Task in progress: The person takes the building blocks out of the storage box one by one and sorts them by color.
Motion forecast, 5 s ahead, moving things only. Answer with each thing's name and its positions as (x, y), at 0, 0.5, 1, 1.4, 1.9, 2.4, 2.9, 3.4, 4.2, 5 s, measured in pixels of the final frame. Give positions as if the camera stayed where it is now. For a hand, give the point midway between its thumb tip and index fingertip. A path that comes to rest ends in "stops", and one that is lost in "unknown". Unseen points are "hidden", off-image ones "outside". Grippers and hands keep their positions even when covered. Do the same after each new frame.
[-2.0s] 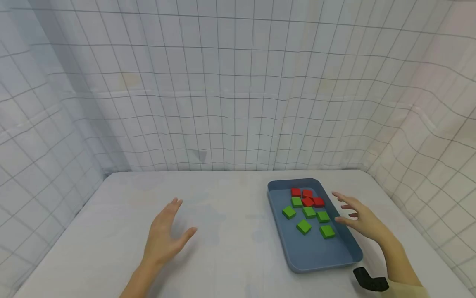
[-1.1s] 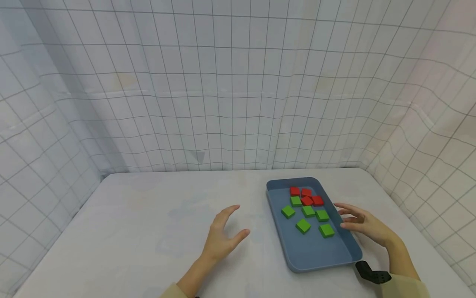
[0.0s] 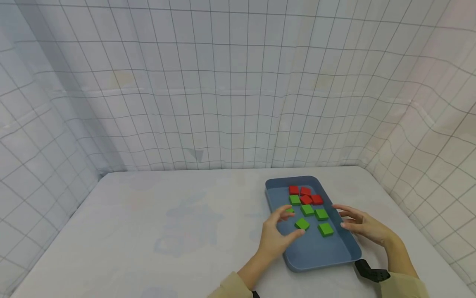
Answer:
green square block: (302, 223) (302, 223) (302, 223) (302, 223) (303, 225) (303, 226) (306, 225) (302, 220) (263, 201) (245, 199)
left hand: (291, 218) (304, 215) (303, 217) (301, 219) (297, 221) (297, 222) (299, 221) (294, 217) (256, 201) (239, 200)

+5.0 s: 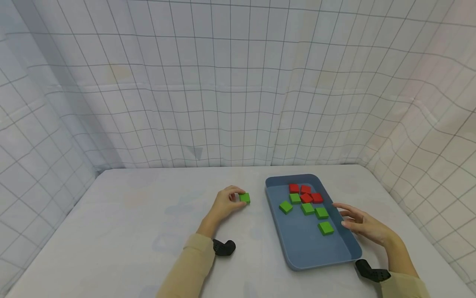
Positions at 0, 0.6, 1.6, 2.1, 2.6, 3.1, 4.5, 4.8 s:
left hand: (239, 198) (243, 198) (245, 196) (259, 194) (279, 201) (282, 204) stops

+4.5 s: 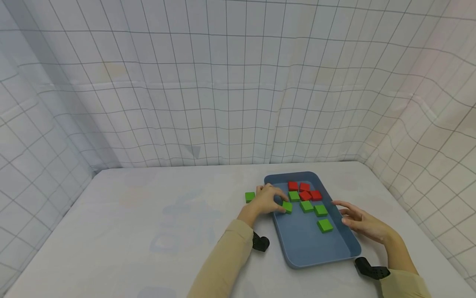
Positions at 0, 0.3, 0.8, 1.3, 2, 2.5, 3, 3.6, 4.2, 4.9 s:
green square block: (287, 207) (289, 205) (287, 198) (281, 196) (260, 195) (245, 195) (240, 196) stops
left hand: (280, 206) (281, 204) (280, 198) (273, 196) (252, 195) (238, 195) (232, 196) (232, 197) (232, 198) (239, 192)

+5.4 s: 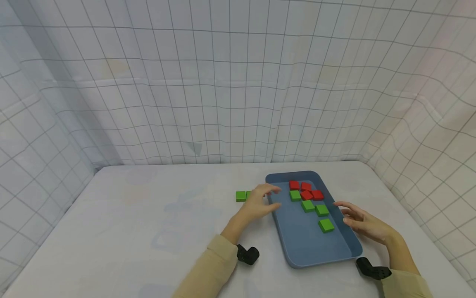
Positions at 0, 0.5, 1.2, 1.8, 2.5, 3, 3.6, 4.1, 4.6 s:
green square block: (326, 225) (326, 225) (326, 225) (327, 225) (327, 225) (327, 226) (328, 218) (314, 212) (293, 203)
left hand: (273, 198) (302, 213) (318, 224) (321, 225) (320, 226) (320, 227) (319, 218) (306, 212) (285, 204)

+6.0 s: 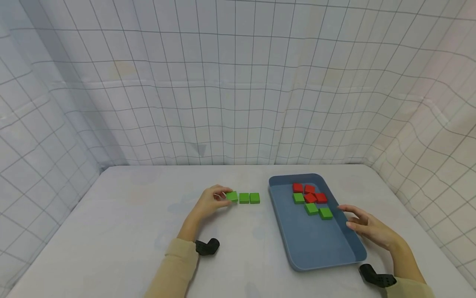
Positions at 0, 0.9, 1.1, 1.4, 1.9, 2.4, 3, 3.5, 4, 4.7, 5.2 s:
left hand: (225, 197) (227, 197) (226, 197) (226, 197) (239, 189) (272, 199) (298, 203) (306, 205) (305, 206) (306, 208) (306, 211)

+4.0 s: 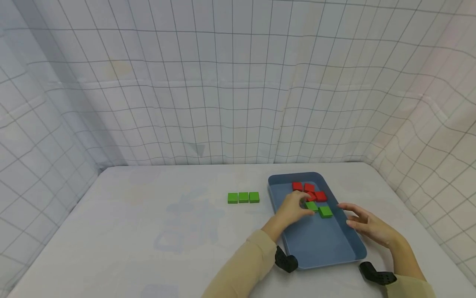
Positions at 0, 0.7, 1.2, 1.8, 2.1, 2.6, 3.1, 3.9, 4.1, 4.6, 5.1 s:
green square block: (312, 206) (312, 206) (312, 208) (311, 213) (311, 214) (316, 212) (310, 208) (270, 205) (261, 202) (232, 195) (221, 197)
left hand: (305, 205) (306, 207) (306, 210) (303, 213) (303, 213) (308, 212) (302, 209) (263, 206) (253, 203) (225, 195) (213, 198)

